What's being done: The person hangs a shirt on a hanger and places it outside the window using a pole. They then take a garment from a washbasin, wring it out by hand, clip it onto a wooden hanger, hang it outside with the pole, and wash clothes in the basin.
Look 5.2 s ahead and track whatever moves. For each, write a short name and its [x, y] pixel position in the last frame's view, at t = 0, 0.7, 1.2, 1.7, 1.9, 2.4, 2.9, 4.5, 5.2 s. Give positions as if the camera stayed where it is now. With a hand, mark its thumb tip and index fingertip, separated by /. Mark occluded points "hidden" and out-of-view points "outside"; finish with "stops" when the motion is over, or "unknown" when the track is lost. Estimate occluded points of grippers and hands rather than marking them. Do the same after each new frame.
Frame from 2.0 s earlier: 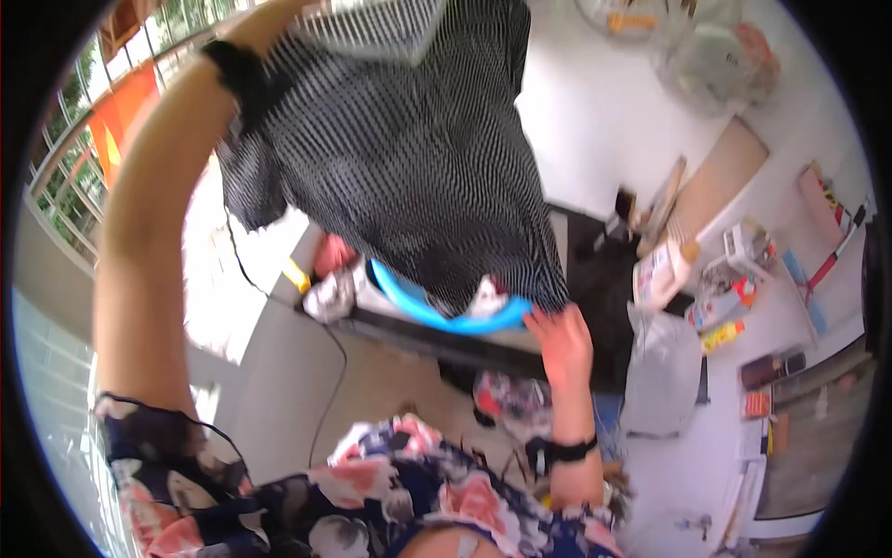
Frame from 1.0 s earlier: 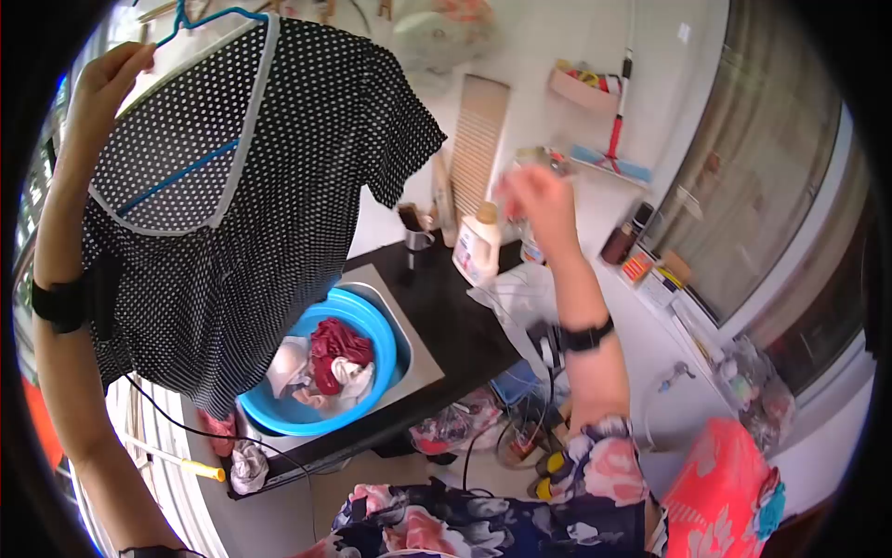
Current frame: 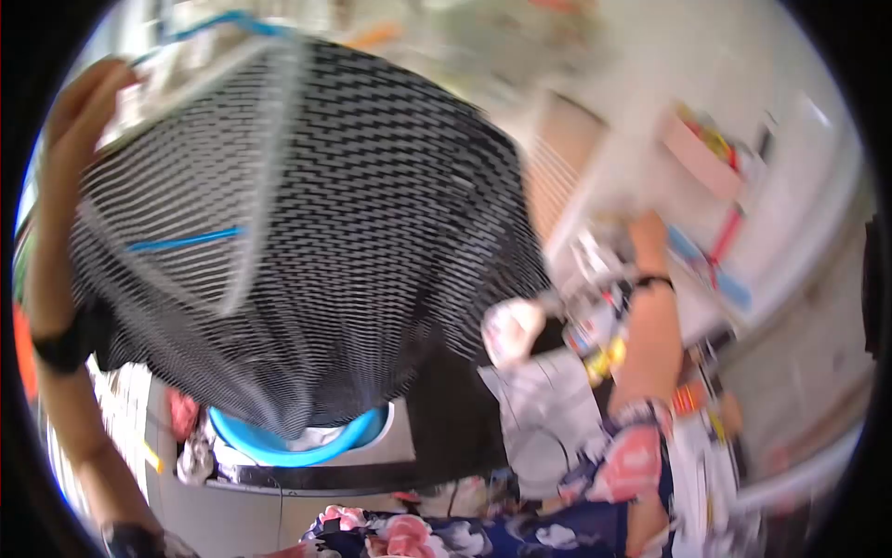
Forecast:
black polka-dot shirt: [314, 244] [207, 314] [198, 300] [193, 291] [191, 257] [154, 296] [147, 270] hidden hidden
blue clothes hanger: [174, 38] [140, 76] [159, 109] [177, 136] outside [166, 55] [133, 62] hidden hidden
pink clothespin: hidden [345, 22] outside outside outside [221, 50] [192, 49] hidden hidden
metal clothes pole with yellow ends: [142, 446] [142, 446] [142, 446] [148, 450] [148, 451] [151, 457] [254, 439] hidden hidden
left hand: [114, 82]/[128, 72] [89, 112]/[105, 97] unknown
right hand: [616, 222]/[623, 226] outside unknown

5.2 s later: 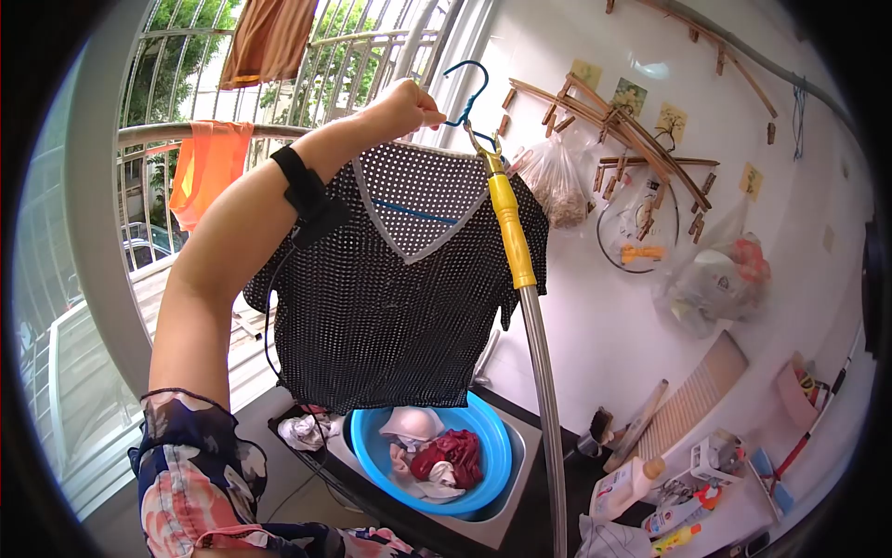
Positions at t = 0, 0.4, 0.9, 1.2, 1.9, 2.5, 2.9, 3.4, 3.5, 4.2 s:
black polka-dot shirt: hidden hidden [391, 266] [398, 260] [398, 261] [400, 263] [397, 263] [395, 265] [396, 266] [381, 199]
blue clothes hanger: hidden hidden [471, 96] [470, 93] [469, 95] [473, 97] [470, 98] [469, 98] [469, 99] [426, 20]
pink clothespin: hidden hidden [524, 132] [526, 129] [523, 130] [525, 136] [523, 137] [522, 137] [522, 138] [480, 43]
metal clothes pole with yellow ends: hidden hidden [526, 329] [535, 332] [532, 332] [527, 330] [522, 332] [523, 332] [524, 333] [492, 275]

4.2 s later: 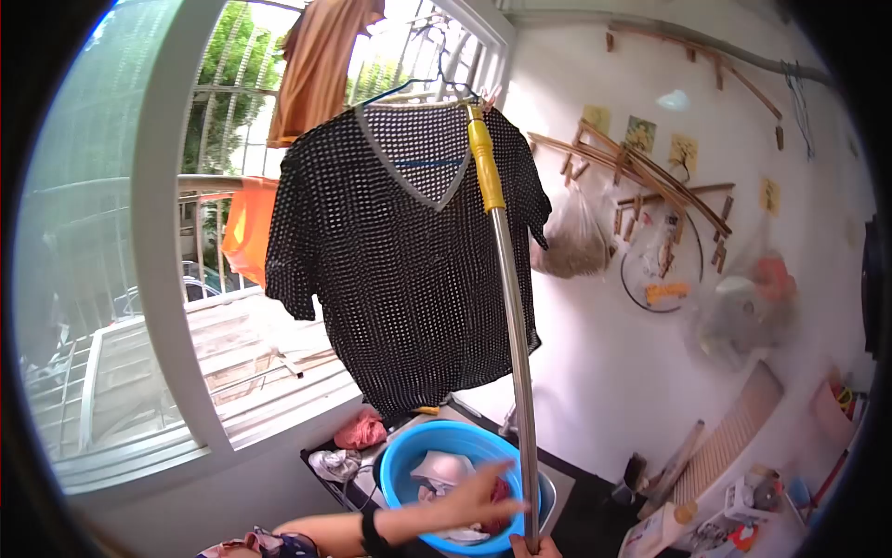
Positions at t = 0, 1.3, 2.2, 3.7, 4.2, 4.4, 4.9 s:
black polka-dot shirt: [411, 251] [266, 117] [253, 48] hidden hidden hidden hidden
blue clothes hanger: [439, 80] [284, 19] outside hidden hidden hidden hidden
pink clothespin: [491, 98] [292, 28] hidden hidden hidden hidden hidden
metal clothes pole with yellow ends: [517, 321] [279, 226] [240, 86] [311, 333] [385, 407] [351, 403] [338, 387]
left hand: [520, 499]/[512, 468] [296, 319]/[299, 324] [249, 216]/[231, 191] [317, 363]/[307, 330] [392, 474]/[402, 476] [373, 450]/[374, 449] [342, 381]/[346, 387]
right hand: [517, 535]/[526, 540] [293, 450]/[290, 442] [240, 201]/[225, 193] [332, 428]/[329, 417] [410, 557]/[409, 549] [387, 511]/[381, 510] outside

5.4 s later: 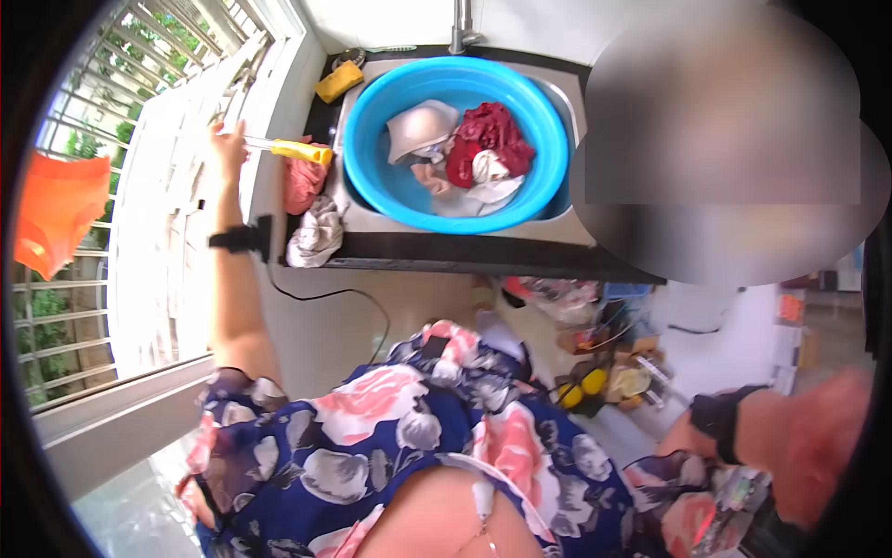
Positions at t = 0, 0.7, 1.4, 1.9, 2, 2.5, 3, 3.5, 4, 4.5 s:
metal clothes pole with yellow ends: [258, 142] [232, 141] stops
maroon garment: [491, 139] [491, 139] [482, 168] [470, 135] [473, 136] [457, 175] [469, 145] [498, 38] [469, 167] [470, 191]
left hand: [242, 115]/[228, 120] [472, 153]/[470, 154] [477, 169]/[473, 157] [413, 101]/[425, 86] [411, 96]/[423, 80] [442, 179]/[442, 169] [404, 103]/[411, 102] outside [431, 166]/[443, 132] [440, 191]/[447, 181]

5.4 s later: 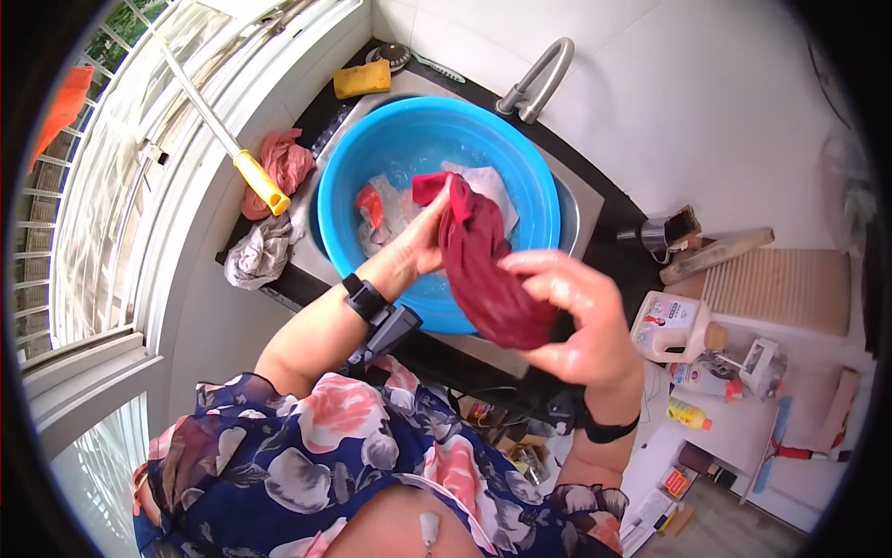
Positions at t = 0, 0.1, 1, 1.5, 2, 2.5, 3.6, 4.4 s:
maroon garment: [485, 265] [498, 261] [459, 223] [459, 215] [475, 224] [490, 236] [464, 231] [476, 257]
left hand: [448, 175]/[485, 194] [459, 200]/[477, 205] [476, 254]/[474, 224] [473, 254]/[454, 234] [477, 219]/[491, 223] [451, 202]/[496, 217] [480, 257]/[445, 220] [454, 226]/[496, 241]
right hand: [519, 336]/[530, 298] [536, 324]/[544, 272] [485, 193]/[475, 184] [454, 198]/[479, 187] [558, 202]/[525, 194] [562, 221]/[501, 192] [459, 198]/[469, 206] [562, 270]/[508, 200]

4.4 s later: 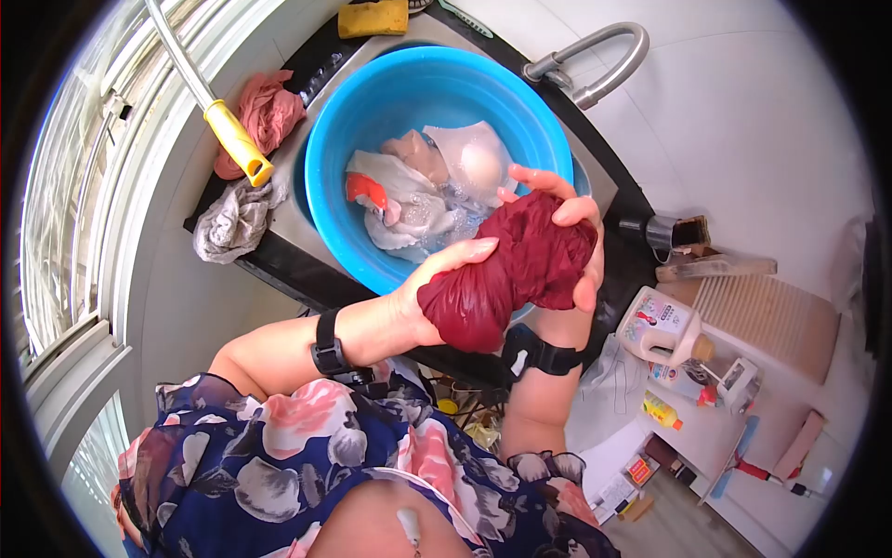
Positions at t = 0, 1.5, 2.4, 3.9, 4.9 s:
maroon garment: [509, 268] [536, 214] [470, 320] [423, 324] [318, 476]
left hand: [483, 224]/[527, 245] [419, 140]/[455, 163] [495, 319]/[507, 293] [415, 359]/[444, 301] [277, 525]/[288, 524]
right hand: [608, 307]/[561, 211] [567, 229]/[587, 195] [515, 226]/[507, 233] [439, 382]/[474, 321] [401, 450]/[406, 442]

